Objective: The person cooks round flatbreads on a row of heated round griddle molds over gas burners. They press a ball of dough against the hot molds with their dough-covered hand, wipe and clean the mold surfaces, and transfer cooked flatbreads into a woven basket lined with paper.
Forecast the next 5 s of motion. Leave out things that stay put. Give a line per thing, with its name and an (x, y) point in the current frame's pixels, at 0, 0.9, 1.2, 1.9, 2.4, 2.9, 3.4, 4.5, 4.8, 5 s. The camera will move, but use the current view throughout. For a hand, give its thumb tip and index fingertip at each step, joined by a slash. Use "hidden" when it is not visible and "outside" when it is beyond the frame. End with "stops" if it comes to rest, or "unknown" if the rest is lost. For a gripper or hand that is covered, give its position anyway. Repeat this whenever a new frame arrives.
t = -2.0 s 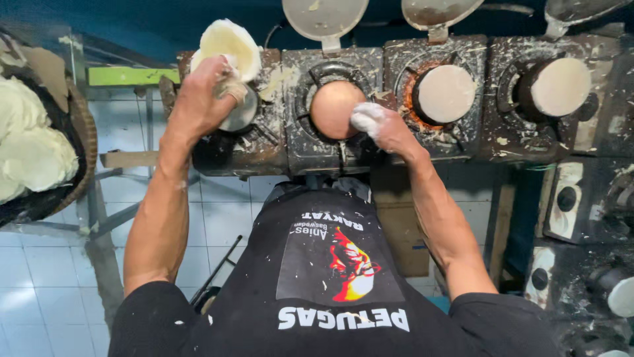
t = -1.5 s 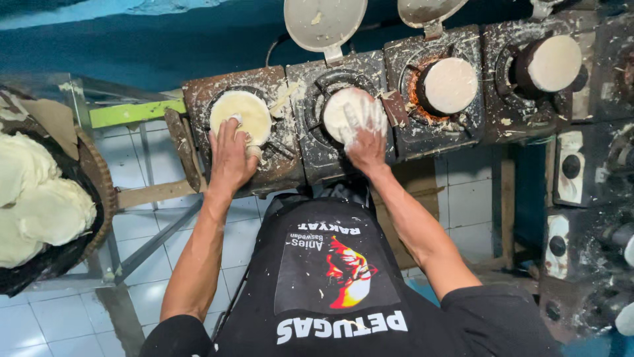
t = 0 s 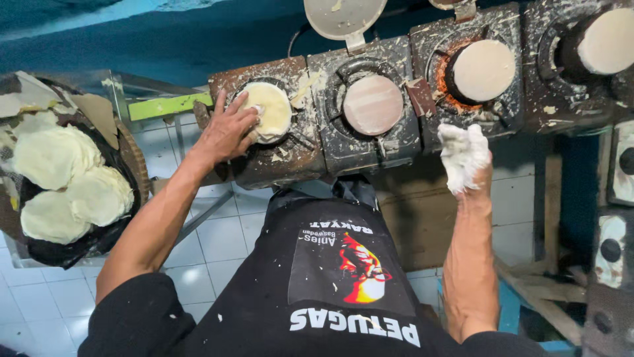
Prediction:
sticky white dough ball: (462, 155) (353, 236) (372, 241) (392, 207) (286, 175) (239, 164) (260, 174) (281, 108) (256, 128) (278, 105)
stack of thin round flatbreads: (263, 110) (270, 109) (268, 108) (240, 93) (96, 165) (86, 191) (96, 195) (92, 202) stops
left hand: (249, 137)/(257, 119) (282, 151)/(272, 123) (282, 134)/(271, 115) (226, 112)/(230, 105) (82, 186)/(70, 167) (74, 214)/(52, 203) (94, 210)/(57, 212) (201, 179)/(208, 164) (218, 147)/(239, 136) (217, 146)/(240, 136)
right hand: (491, 126)/(453, 126) (388, 236)/(365, 216) (400, 234)/(380, 207) (419, 192)/(396, 180) (300, 155)/(270, 155) (240, 131)/(223, 145) (258, 150)/(245, 151) (261, 118)/(270, 108) (251, 134)/(258, 106) (269, 116)/(279, 98)

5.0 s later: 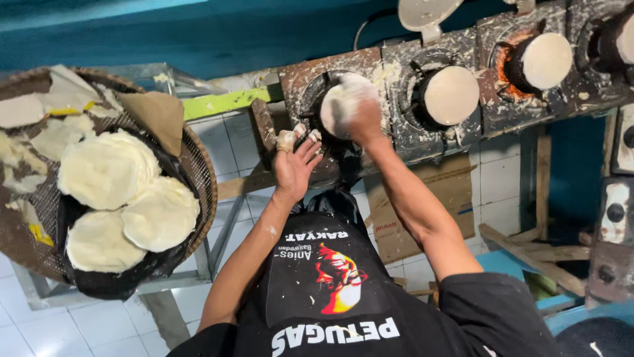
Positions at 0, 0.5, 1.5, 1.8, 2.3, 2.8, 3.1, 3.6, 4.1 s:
sticky white dough ball: (351, 97) (319, 99) (547, 263) (554, 310) outside outside outside outside outside
left hand: (284, 142)/(299, 131) (276, 149)/(291, 137) (369, 216)/(364, 215) (448, 188)/(442, 189) (537, 208)/(525, 206) (578, 271)/(576, 265) outside outside (633, 328)/outside
right hand: (343, 108)/(348, 90) (333, 103)/(334, 91) (578, 261)/(553, 248) (576, 325)/(570, 302) outside (572, 354)/(566, 356) outside/(596, 356) outside outside

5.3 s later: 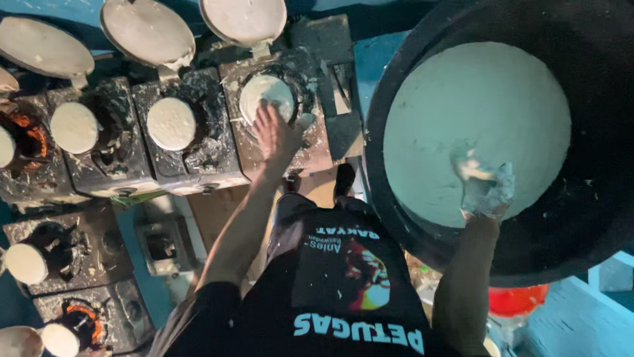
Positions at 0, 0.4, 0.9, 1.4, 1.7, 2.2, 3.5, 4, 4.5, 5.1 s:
sticky white dough ball: (481, 180) (448, 175) (265, 89) (266, 87) (279, 96) (282, 94) (282, 105) (172, 110) (178, 102) (174, 110)
stack of thin round flatbreads: (266, 100) (239, 102) (171, 118) (179, 123) (180, 121) (173, 123) (186, 121) (68, 111) (78, 128) (74, 129)
left hand: (303, 117)/(267, 98) (225, 115)/(223, 107) (184, 137)/(173, 125) (200, 150)/(183, 131) (188, 141)/(179, 120) (169, 142)/(171, 129) (178, 124)/(181, 112) (72, 125)/(72, 112) (85, 162)/(80, 136) (87, 157)/(81, 132)
right hand: (511, 173)/(504, 158) (464, 163)/(450, 143) (256, 93)/(251, 87) (256, 99)/(251, 85) (275, 105)/(270, 89) (276, 98)/(274, 81) (292, 87)/(291, 74) (169, 123)/(164, 112) (170, 115)/(170, 101) (165, 126)/(168, 111)

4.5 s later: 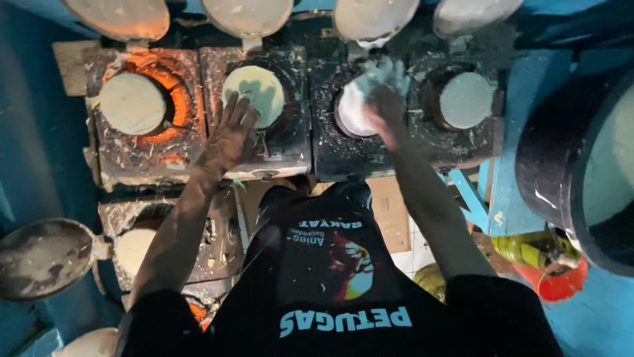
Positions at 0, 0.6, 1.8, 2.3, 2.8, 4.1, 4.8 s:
sticky white dough ball: (374, 84) (374, 92) (431, 74) (394, 98) (247, 92) (266, 77) (254, 79)
stack of thin round flatbreads: (253, 96) (254, 96) (249, 91) (248, 93) (78, 192) (137, 251) (129, 249)
left hand: (252, 136)/(260, 106) (266, 132)/(265, 102) (273, 102)/(247, 82) (269, 109)/(245, 87) (104, 210)/(77, 204) (165, 263)/(131, 251) (157, 145)/(133, 122)
right hand: (359, 96)/(360, 82) (358, 108)/(361, 92) (471, 47)/(444, 43) (413, 64)/(382, 73) (227, 100)/(222, 93) (243, 83)/(249, 70) (247, 70)/(247, 61)

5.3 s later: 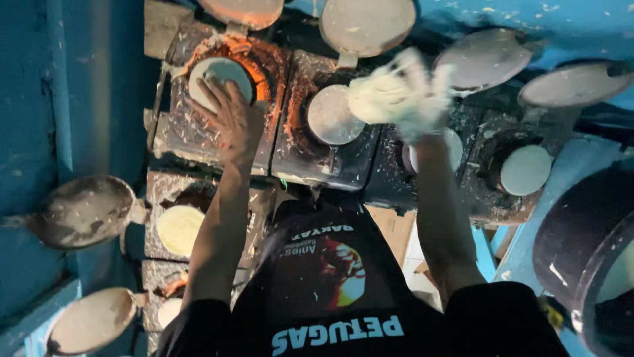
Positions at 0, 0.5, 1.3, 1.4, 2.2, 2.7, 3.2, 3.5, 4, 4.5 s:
sticky white dough ball: (394, 94) (301, 108) (221, 65) (211, 58) (213, 69) outside (249, 90) (216, 175) (164, 246) (167, 213)
stack of thin round flatbreads: (181, 229) (181, 229) (183, 223) (186, 223) (179, 226) (180, 227) (177, 226) (134, 249) (172, 314) (176, 311)
left hand: (262, 93)/(221, 64) (137, 103)/(130, 91) (209, 243)/(195, 230) (210, 241)/(198, 229) (213, 230)/(192, 227) (220, 239)/(193, 228) (203, 235)/(181, 227) (141, 266)/(130, 262) (197, 326)/(181, 321) (202, 315)/(184, 315)
right hand: (440, 66)/(391, 62) (302, 71)/(284, 79) (213, 89)/(200, 61) (198, 77)/(183, 48) (198, 63)/(192, 38) (218, 5)/(207, 4) (248, 40)/(224, 60) (193, 164)/(187, 168) (164, 264)/(144, 257) (172, 228)/(179, 217)

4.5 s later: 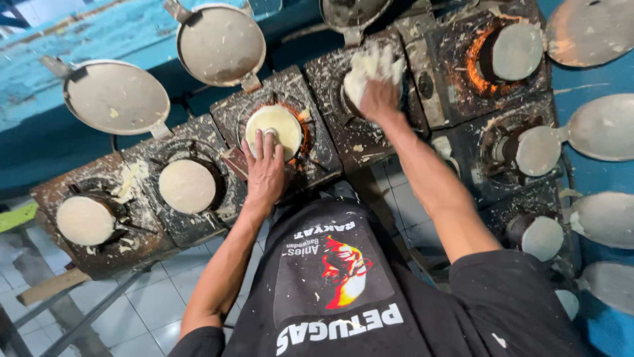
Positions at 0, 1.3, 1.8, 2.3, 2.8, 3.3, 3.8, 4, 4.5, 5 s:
sticky white dough ball: (372, 71) (438, 54) (443, 77) (376, 150) (264, 114) (275, 114) (280, 126) (266, 131) (308, 93) (335, 108)
stack of thin round flatbreads: (273, 133) (275, 129) (274, 130) (256, 124) (179, 185) (180, 185) stops
left hand: (280, 161)/(277, 143) (292, 142)/(281, 132) (306, 143)/(280, 129) (257, 136)/(250, 130) (195, 201)/(187, 187) (194, 214)/(194, 196) (200, 217)/(197, 193) (196, 212)/(192, 192) (190, 223)/(191, 196) (193, 216)/(192, 199)
right hand: (363, 83)/(363, 84) (470, 20)/(431, 23) (467, 56)/(435, 64) (382, 121)/(355, 128) (247, 123)/(236, 110) (260, 128)/(255, 98) (269, 126)/(264, 113) (260, 135)/(251, 118) (319, 73)/(303, 71) (344, 98)/(330, 90)

